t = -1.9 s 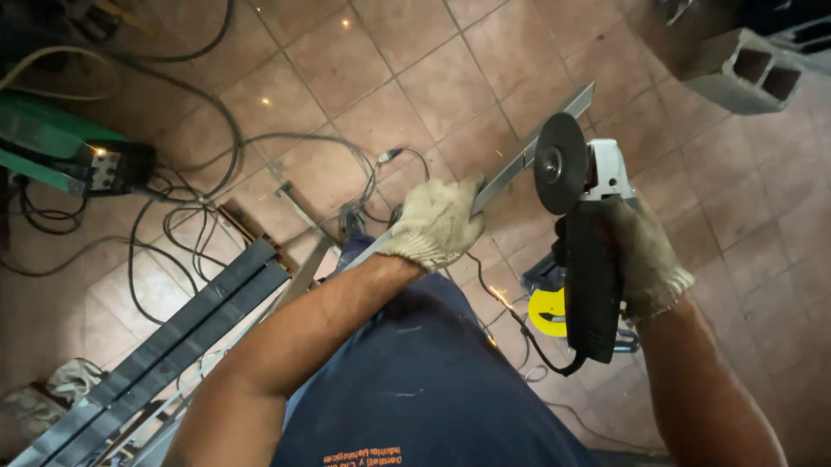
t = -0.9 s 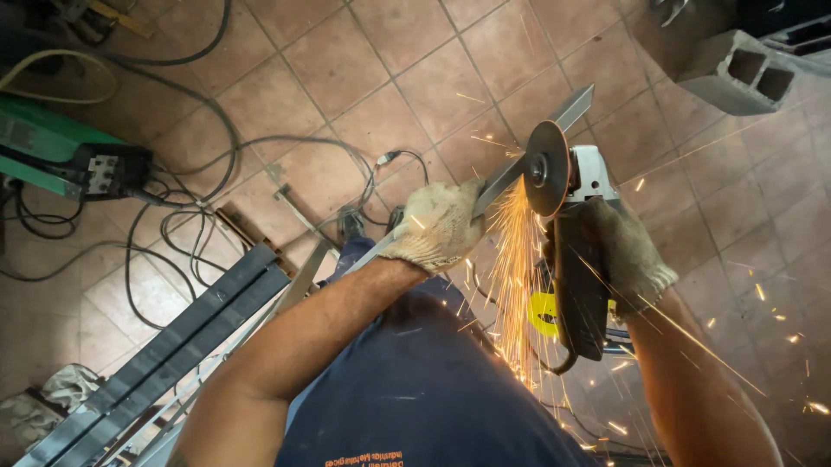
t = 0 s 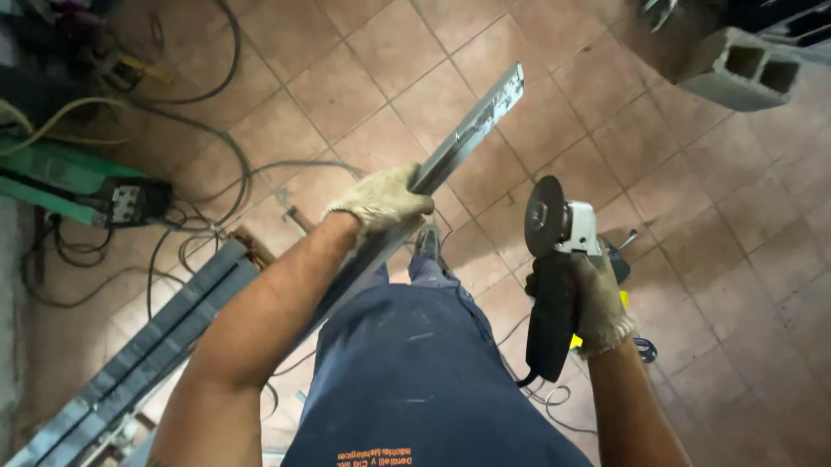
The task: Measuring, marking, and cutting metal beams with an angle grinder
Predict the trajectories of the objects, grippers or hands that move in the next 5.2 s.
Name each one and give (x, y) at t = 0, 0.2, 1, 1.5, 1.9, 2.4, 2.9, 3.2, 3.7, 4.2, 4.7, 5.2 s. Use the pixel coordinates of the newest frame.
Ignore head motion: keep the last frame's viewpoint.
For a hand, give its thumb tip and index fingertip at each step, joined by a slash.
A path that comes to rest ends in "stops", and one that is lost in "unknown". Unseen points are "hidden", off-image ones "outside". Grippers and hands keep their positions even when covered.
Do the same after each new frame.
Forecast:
angle grinder: (556, 270) (560, 261) (508, 243) (497, 251) (498, 239) stops
long gray metal beam: (379, 244) (386, 237) (415, 196) (417, 203) (361, 247) (354, 246) stops
right hand: (538, 256)/(560, 224) (547, 248)/(567, 215) (484, 241)/(517, 204) (476, 247)/(505, 207) (479, 240)/(505, 202) stops

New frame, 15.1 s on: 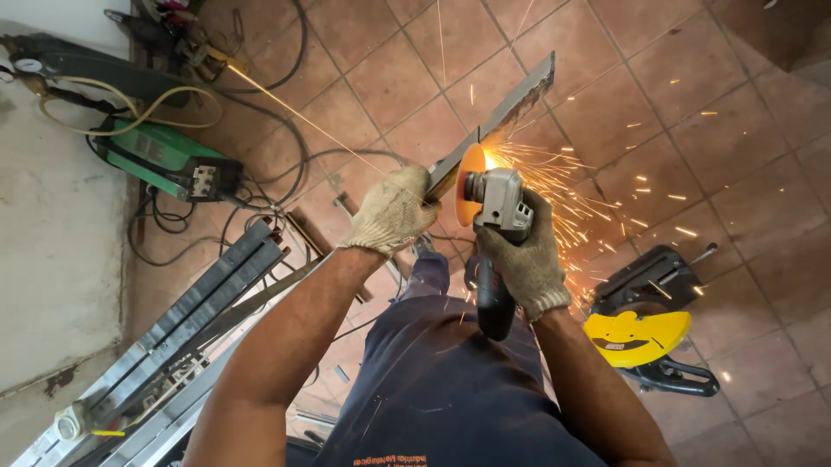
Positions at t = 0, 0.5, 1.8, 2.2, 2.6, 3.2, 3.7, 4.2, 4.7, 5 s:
angle grinder: (495, 231) (498, 231) (500, 230) (505, 232) (502, 229) (505, 234) (503, 228) (558, 272) (556, 270) (586, 241)
long gray metal beam: (356, 233) (355, 230) (357, 231) (358, 230) (356, 230) (357, 231) (357, 231) (376, 256) (329, 263) (324, 273)
right hand: (473, 229)/(518, 193) (477, 226)/(516, 193) (479, 227)/(517, 188) (478, 227)/(518, 190) (480, 226)/(516, 187) (480, 227)/(520, 190) (483, 227)/(519, 187) (541, 242)/(574, 209) (562, 263)/(578, 230) (602, 230)/(594, 204)

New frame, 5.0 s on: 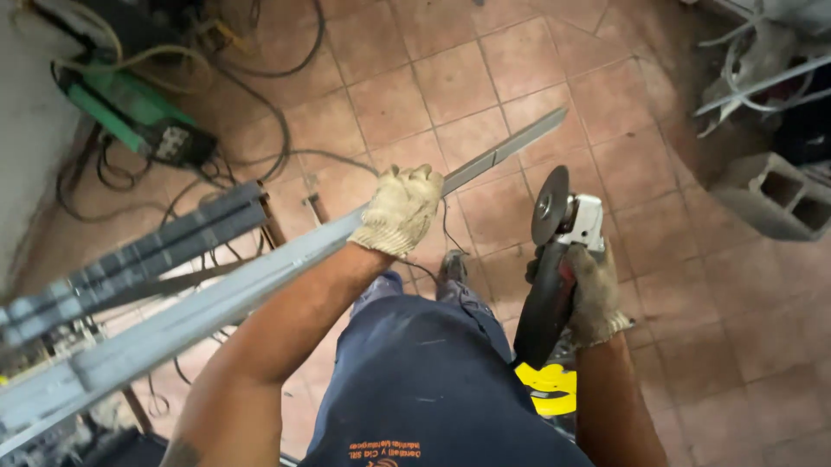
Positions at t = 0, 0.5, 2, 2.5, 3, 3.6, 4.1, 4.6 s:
angle grinder: (558, 259) (603, 201) (394, 286) outside outside outside outside outside
long gray metal beam: (299, 256) (297, 259) (222, 281) stops
left hand: (432, 199)/(430, 189) (435, 214)/(446, 202) (439, 369)/(406, 311) outside outside outside outside outside
right hand: (574, 249)/(568, 232) (602, 188)/(608, 200) (375, 318)/(369, 288) outside/(164, 461) outside outside outside outside

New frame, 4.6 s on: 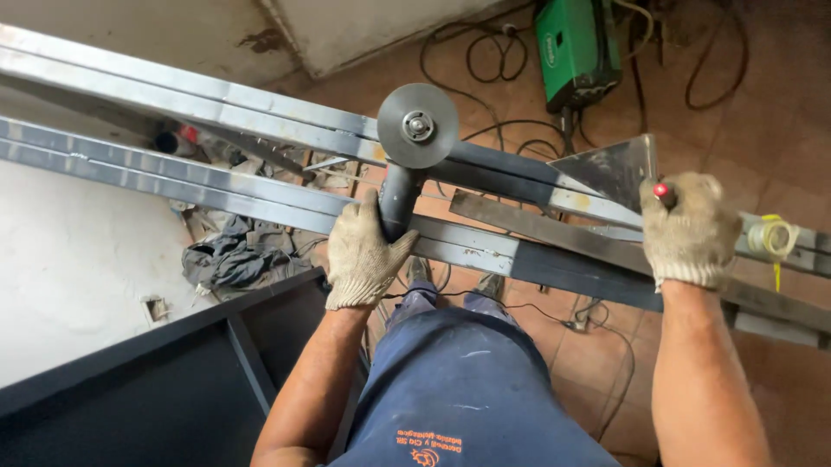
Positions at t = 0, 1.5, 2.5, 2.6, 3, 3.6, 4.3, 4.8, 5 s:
long gray metal beam: (740, 296) (740, 296) outside outside outside outside outside outside outside
triangular metal square: (618, 173) outside outside outside outside outside outside outside outside
marker with red end: (665, 195) outside outside outside outside outside outside outside outside
left hand: (414, 236)/(376, 200) outside outside outside outside outside outside outside outside
right hand: (653, 187)/(662, 196) outside outside outside outside outside outside outside outside

